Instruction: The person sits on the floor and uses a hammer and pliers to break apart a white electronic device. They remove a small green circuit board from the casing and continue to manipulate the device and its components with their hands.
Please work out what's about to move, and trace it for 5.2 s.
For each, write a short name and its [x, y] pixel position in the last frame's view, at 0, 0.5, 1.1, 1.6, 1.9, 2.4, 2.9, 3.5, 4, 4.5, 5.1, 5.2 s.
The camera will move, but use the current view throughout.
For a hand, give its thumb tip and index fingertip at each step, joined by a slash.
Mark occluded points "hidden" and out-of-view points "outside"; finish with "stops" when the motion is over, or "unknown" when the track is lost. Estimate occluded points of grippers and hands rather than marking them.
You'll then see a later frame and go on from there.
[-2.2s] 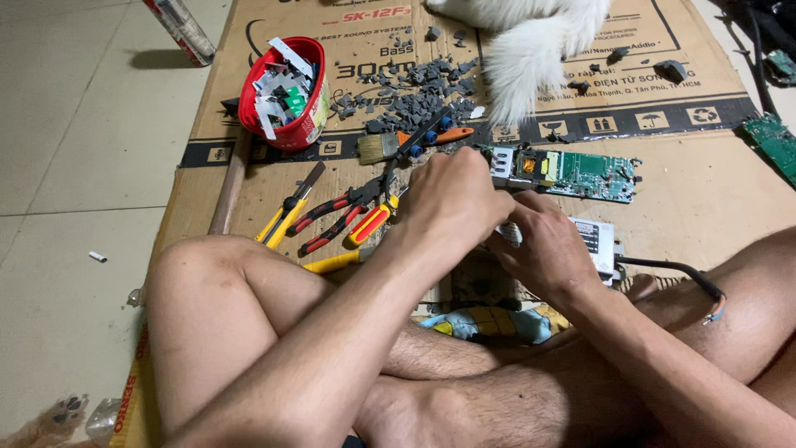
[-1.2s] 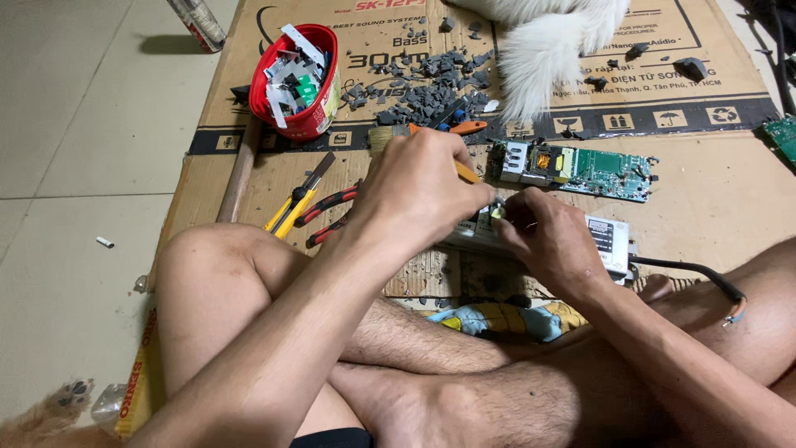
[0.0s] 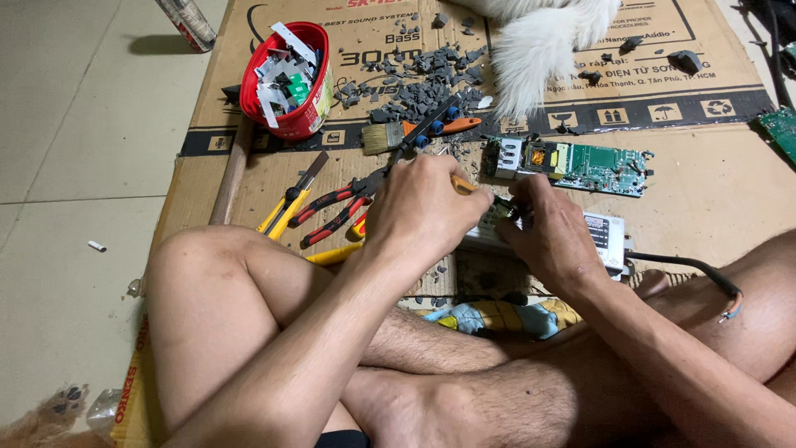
wooden-handled chisel: [466, 187] [496, 154] [514, 158] [518, 168] [519, 166] [520, 168] [517, 164] [513, 163] [513, 164] [509, 167] [512, 158] [510, 159]
wooden-handled hammer: [234, 167] [234, 167] [234, 167] [234, 167] [234, 167] [219, 160] [221, 206] [238, 232] [381, 235] [417, 117] [439, 149] [437, 165]
small green circuit board: [507, 209] [508, 210] [500, 204] [494, 199] [492, 200] [494, 198] [494, 197] [486, 200] hidden hidden hidden hidden
left hand: [478, 189]/[466, 198] [507, 168]/[492, 186] [534, 174]/[510, 201] [344, 218]/[320, 206] [301, 199]/[282, 201] [232, 202]/[202, 186] [254, 184]/[232, 185] [315, 241]/[322, 224] [479, 259]/[422, 285] [434, 147]/[438, 112] [462, 180]/[431, 221] [465, 190]/[429, 231]
right hand: [501, 228]/[513, 194] [507, 227]/[513, 199] [513, 210]/[520, 218] [502, 195]/[512, 205] [499, 194]/[510, 203] [503, 193]/[509, 200] [500, 196]/[509, 202] [496, 195]/[510, 203] [500, 193]/[503, 194] [495, 201]/[509, 209] [500, 192]/[507, 204] [498, 193]/[507, 203]

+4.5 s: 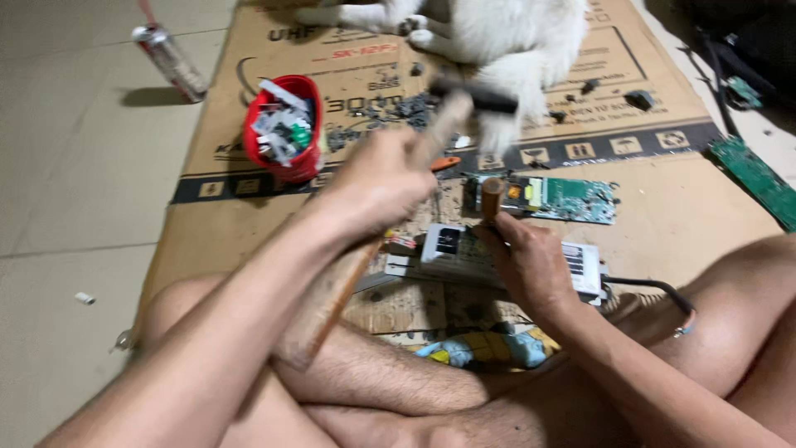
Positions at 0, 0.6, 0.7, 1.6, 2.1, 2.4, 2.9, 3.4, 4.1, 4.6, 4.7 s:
wooden-handled chisel: [490, 203] [492, 193] [490, 194] [494, 191] [496, 208] [497, 205] [494, 204] [495, 211] [480, 243] [485, 251] [486, 253]
wooden-handled hammer: [400, 180] [423, 212] [422, 224] [404, 173] [437, 231] [436, 222] [237, 182] [215, 215] [219, 227] stops
small green circuit board: hidden hidden hidden hidden hidden hidden [480, 237] [484, 238] [496, 250] [485, 257] [487, 247]
left hand: [419, 195]/[421, 160] [444, 226]/[419, 262] [448, 235]/[417, 271] [444, 175]/[425, 227] [459, 228]/[435, 264] [455, 238]/[439, 276] [254, 196]/[228, 203] [237, 193]/[198, 222] [470, 219]/[460, 219] [450, 267]/[451, 276] [458, 283]/[458, 288]
right hand: [479, 234]/[493, 241] [483, 225]/[491, 236] [482, 226]/[490, 235] [483, 227]/[498, 244] [489, 229]/[495, 245] [489, 233]/[495, 249] [481, 251]/[495, 243] [484, 251]/[495, 246] [494, 257]/[496, 255] [484, 260]/[495, 265] [484, 238]/[495, 250]

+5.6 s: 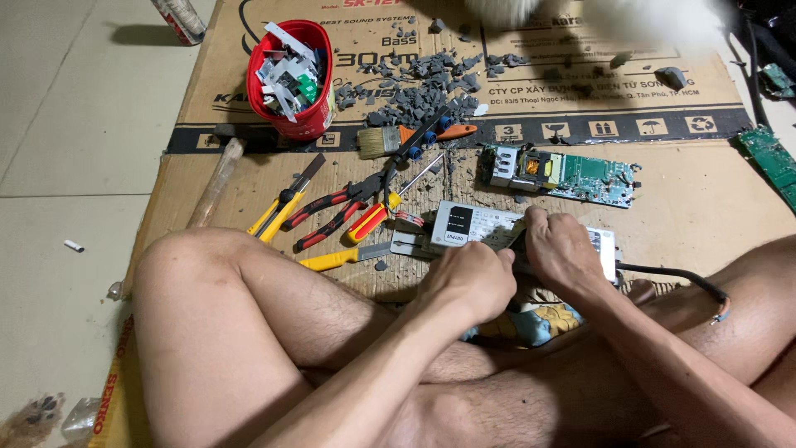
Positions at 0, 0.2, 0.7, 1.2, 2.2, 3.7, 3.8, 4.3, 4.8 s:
wooden-handled chisel: [512, 244] [517, 241] [493, 241] [502, 247] hidden hidden hidden hidden hidden
left hand: [505, 246]/[488, 280] [506, 245]/[491, 273] [489, 254]/[478, 271] [490, 248]/[482, 277] [468, 234]/[468, 240] [500, 216]/[500, 222] [500, 205]/[506, 220] [499, 222]/[492, 229] [505, 246]/[488, 251]
right hand: [535, 215]/[531, 249] [539, 217]/[533, 251] [530, 214]/[508, 238] [529, 233]/[513, 259] [529, 238]/[540, 253] [531, 250]/[531, 236] [533, 250]/[530, 238] [531, 246]/[528, 236] [531, 240]/[529, 234]

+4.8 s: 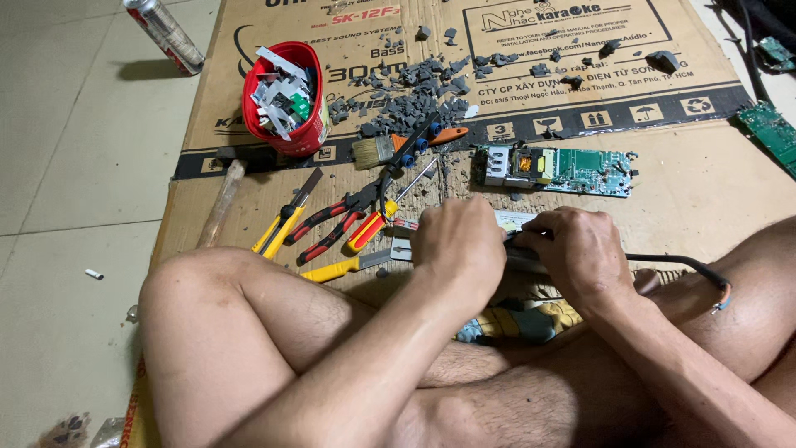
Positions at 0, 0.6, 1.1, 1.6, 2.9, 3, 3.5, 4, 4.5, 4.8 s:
wooden-handled chisel: hidden hidden hidden hidden [482, 232] [410, 211] [331, 207] [336, 210] [341, 265] [383, 273]
red and black pliers: [336, 221] [336, 221] [336, 221] [336, 221] [336, 221] [336, 221] [336, 221] [318, 215] [346, 212] [350, 211]
red and yellow screwdriver: [374, 224] [374, 224] [374, 224] [374, 224] [374, 224] [374, 224] [374, 224] [384, 225] [379, 234] [396, 237]
small green circuit board: [517, 243] [516, 230] [507, 225] [513, 220] [506, 225] [505, 229] [499, 223] [505, 226] [502, 228] [542, 226]
small yellow transformer: hidden [501, 214] [499, 213] [505, 207] [511, 208] [501, 214] [497, 218] [508, 218] [504, 220] [533, 213]
left hand: [497, 246]/[482, 252] [486, 254]/[471, 262] [481, 231]/[474, 247] [471, 240]/[471, 243] [483, 249]/[481, 281] [425, 235]/[421, 260] [351, 234]/[341, 216] [373, 248]/[372, 251] [345, 244]/[329, 218] [352, 239]/[323, 217]
right hand: [527, 238]/[525, 231] [524, 233]/[534, 225] [515, 225]/[519, 219] [515, 222]/[524, 225] [506, 236]/[526, 227] [495, 242]/[524, 234] [504, 236]/[500, 209] [503, 238]/[512, 213] [514, 235]/[525, 232] [534, 221]/[534, 227]

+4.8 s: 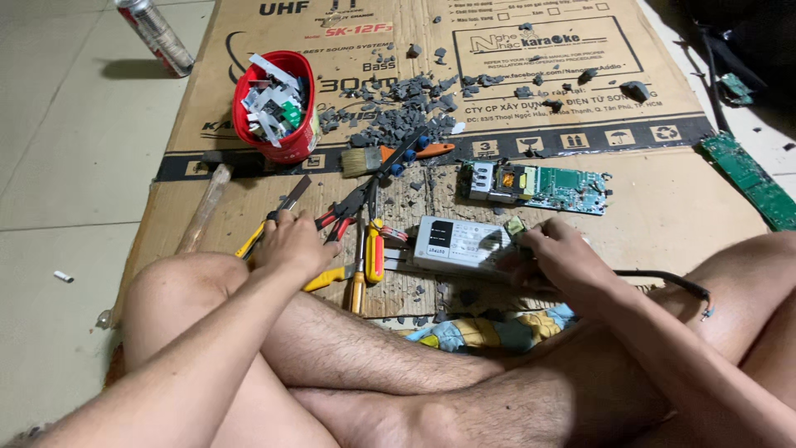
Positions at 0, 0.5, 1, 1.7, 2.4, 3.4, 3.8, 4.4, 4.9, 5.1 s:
red and black pliers: [338, 218] [315, 207] [428, 229] [451, 241] [456, 274] [457, 289] [460, 286] [459, 296] [423, 229] [396, 234]
small green circuit board: [521, 239] [524, 247] [507, 248] [518, 244] [498, 264] [496, 237] [502, 229] [499, 245] [511, 252] [511, 256]
small yellow transformer: [514, 227] [525, 232] [521, 234] [516, 236] [501, 253] [489, 220] [489, 207] [481, 221] [494, 222] [491, 228]
left hand: [337, 247]/[308, 224] [310, 222]/[293, 207] [390, 257]/[403, 214] [424, 272]/[433, 209] [430, 300]/[419, 270] [477, 274]/[480, 293] [456, 255]/[474, 282] [485, 294]/[496, 313] [426, 262]/[409, 256] [403, 252]/[385, 238]
right hand: [514, 234]/[514, 239] [521, 238]/[513, 248] [512, 243]/[511, 248] [515, 258]/[510, 252] [491, 278]/[486, 293] [507, 263]/[507, 253] [514, 248]/[533, 259] [490, 226]/[475, 242] [496, 229]/[489, 230] [493, 232]/[488, 237]

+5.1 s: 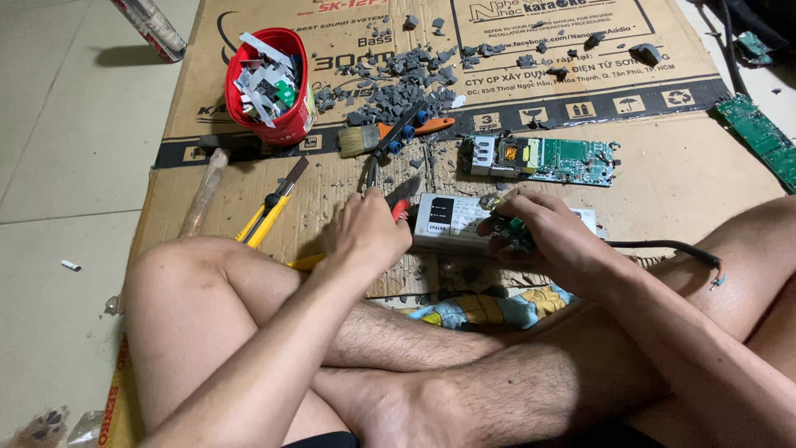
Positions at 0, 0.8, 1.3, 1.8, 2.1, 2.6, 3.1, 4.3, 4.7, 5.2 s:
red and black pliers: [391, 208] [365, 221] stops
small green circuit board: [511, 229] [506, 250] [516, 234] [516, 232] [554, 184] [514, 217] [480, 220] [523, 192] stops
small yellow transformer: [490, 200] [471, 227] [469, 214] [438, 196] [456, 216] hidden hidden [459, 239] [458, 249] [453, 256]
left hand: [400, 228]/[383, 215] [478, 245]/[476, 224] [461, 217]/[466, 203] [429, 194]/[435, 195] [462, 218]/[453, 217] [456, 236]/[461, 239] [481, 236]/[483, 255] [461, 251]/[446, 222] [445, 257]/[438, 218] [447, 247]/[431, 222]
right hand: [493, 204]/[488, 210] [471, 239]/[471, 245] [499, 212]/[491, 211] [496, 210]/[487, 211] [561, 154]/[537, 166] [518, 182]/[498, 187] [478, 204]/[479, 227] [470, 233]/[460, 239] [465, 241]/[458, 240] [461, 256]/[458, 255]

